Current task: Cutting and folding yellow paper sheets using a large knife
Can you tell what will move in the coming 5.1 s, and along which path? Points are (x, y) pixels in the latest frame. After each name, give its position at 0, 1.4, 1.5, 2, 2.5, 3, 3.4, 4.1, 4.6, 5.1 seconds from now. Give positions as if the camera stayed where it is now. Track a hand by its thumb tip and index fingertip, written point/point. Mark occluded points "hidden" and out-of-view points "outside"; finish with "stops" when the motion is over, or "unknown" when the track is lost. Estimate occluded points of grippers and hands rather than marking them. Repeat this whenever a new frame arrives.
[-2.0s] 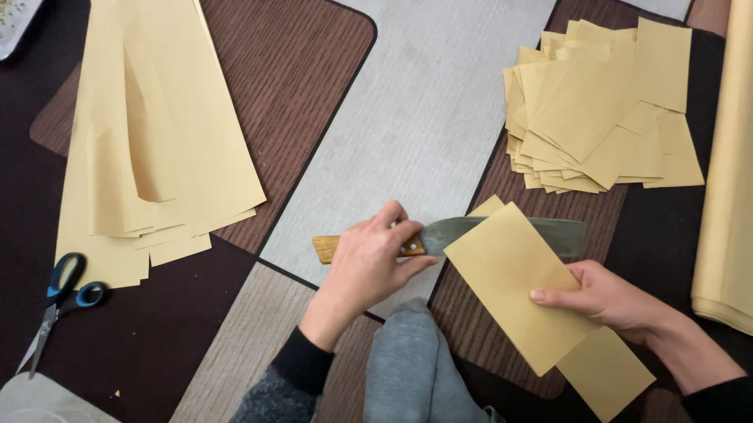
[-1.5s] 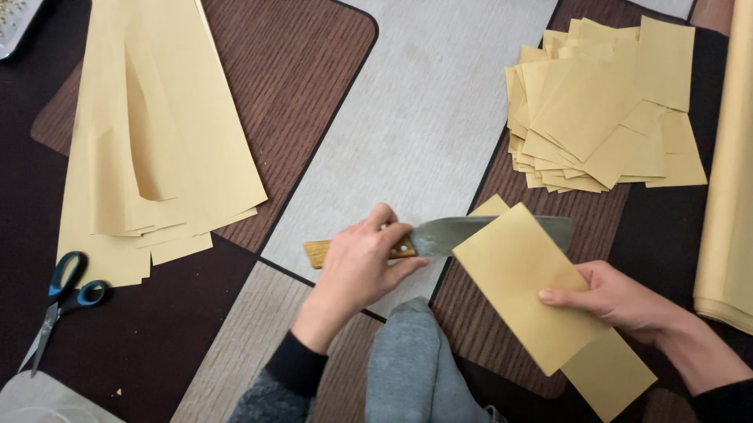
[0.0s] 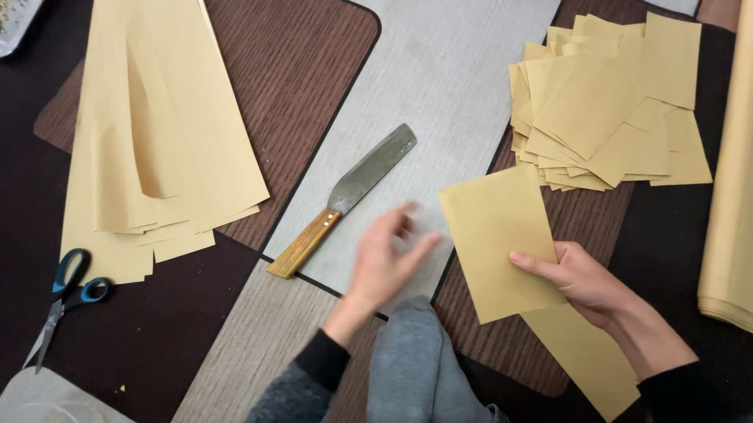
long yellow paper strip: (565, 327) (565, 327) (565, 327) (553, 300) (521, 271) (440, 215) (480, 217) (472, 220) (483, 229) (481, 231)
left hand: (437, 240)/(415, 203) (440, 227)/(438, 222) (443, 228)/(441, 220) (445, 237)/(444, 227) (452, 217)/(454, 229) (357, 186)/(365, 185) (444, 234)/(453, 193) (490, 270)/(483, 222) (438, 241)/(442, 201) (433, 241)/(439, 206)
right hand: (518, 263)/(513, 275) (572, 243)/(596, 231) (536, 273)/(572, 232) (549, 268)/(548, 268) (514, 243)/(511, 236) (527, 262)/(527, 257) (517, 238)/(515, 231) (507, 233)/(511, 237) (520, 239)/(521, 245) (521, 240)/(519, 244)

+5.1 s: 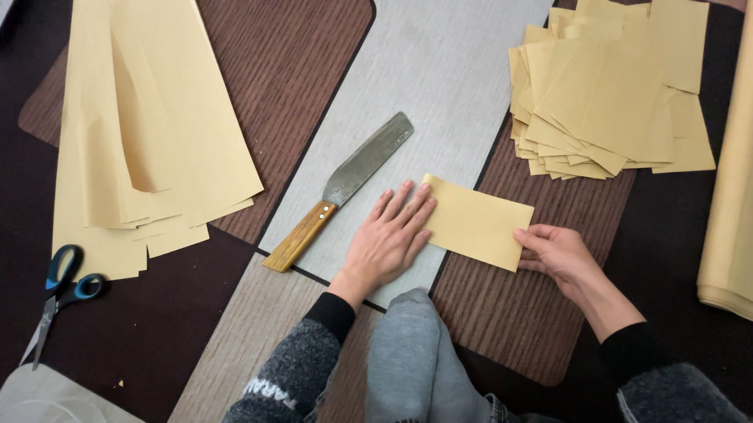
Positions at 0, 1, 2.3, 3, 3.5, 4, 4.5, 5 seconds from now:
long yellow paper strip: (471, 222) (471, 223) (491, 231) stops
left hand: (430, 234)/(436, 198) (431, 234)/(438, 198) (450, 241)/(455, 206) (454, 248)/(456, 208) (453, 253)/(456, 210) (444, 265)/(450, 222) (445, 267)/(450, 223) (444, 247)/(449, 217)
right hand: (520, 231)/(518, 236) (519, 233)/(518, 238) (538, 245)/(538, 249) (462, 241)/(458, 205) (464, 227)/(459, 201) (455, 231)/(447, 208) (458, 216)/(450, 193) (458, 211)/(451, 187)

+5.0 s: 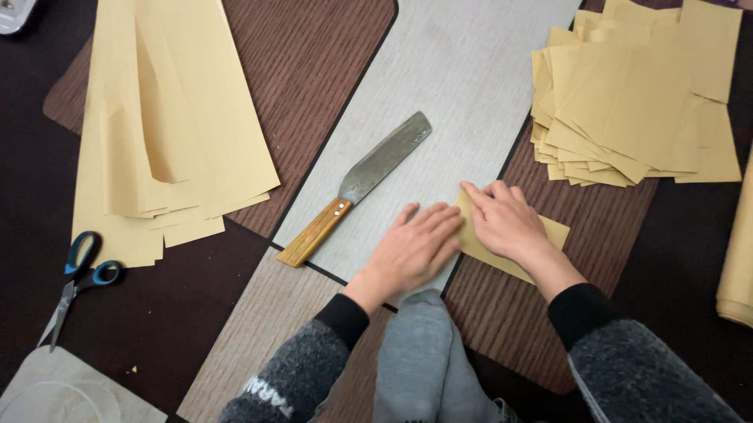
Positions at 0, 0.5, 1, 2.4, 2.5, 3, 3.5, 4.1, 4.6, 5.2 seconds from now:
large knife with wooden handle: (356, 186) (356, 186) (356, 186) (356, 186) (356, 186) (356, 186) (356, 186) (361, 185) (355, 190) (382, 226)
long yellow paper strip: (508, 234) (507, 236) (507, 235) (505, 253) (505, 259) (506, 247) (505, 247) (521, 242) (532, 238) (557, 237)
left hand: (460, 246)/(465, 216) (454, 225)/(461, 209) (456, 258)/(449, 248) (443, 249)/(442, 240) (446, 248)/(447, 234) (453, 217)/(449, 218) (449, 209)/(446, 220) (370, 200)/(351, 171) (351, 211)/(327, 171) (376, 251)/(357, 228)
right hand: (475, 210)/(468, 186) (477, 210)/(467, 187) (478, 210)/(468, 189) (497, 244)/(524, 208) (499, 248)/(523, 220) (512, 244)/(515, 239) (514, 254)/(517, 258) (532, 246)/(527, 256) (546, 242)/(531, 251) (570, 241)/(551, 250)

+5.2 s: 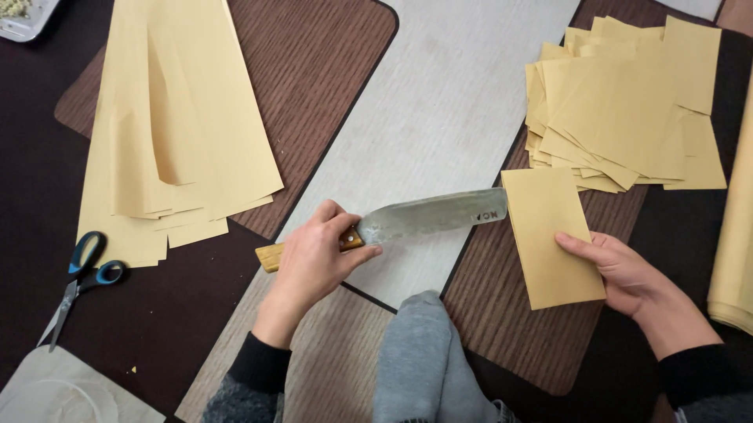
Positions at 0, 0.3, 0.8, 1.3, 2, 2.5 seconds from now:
large knife with wooden handle: (382, 226) (384, 223) (429, 219) (423, 214) (441, 217) (405, 216)
long yellow paper strip: (553, 237) (547, 239) (518, 241) (524, 244) (523, 244) (552, 250)
left hand: (377, 251)/(358, 228) (377, 247)/(358, 222) (421, 243)/(403, 222) (416, 235)/(398, 215) (432, 240)/(416, 222) (398, 237)/(381, 216)
right hand: (566, 241)/(547, 250) (558, 243)/(545, 253) (527, 246)/(521, 255) (531, 250)/(529, 257) (530, 251)/(527, 258) (560, 254)/(551, 264)

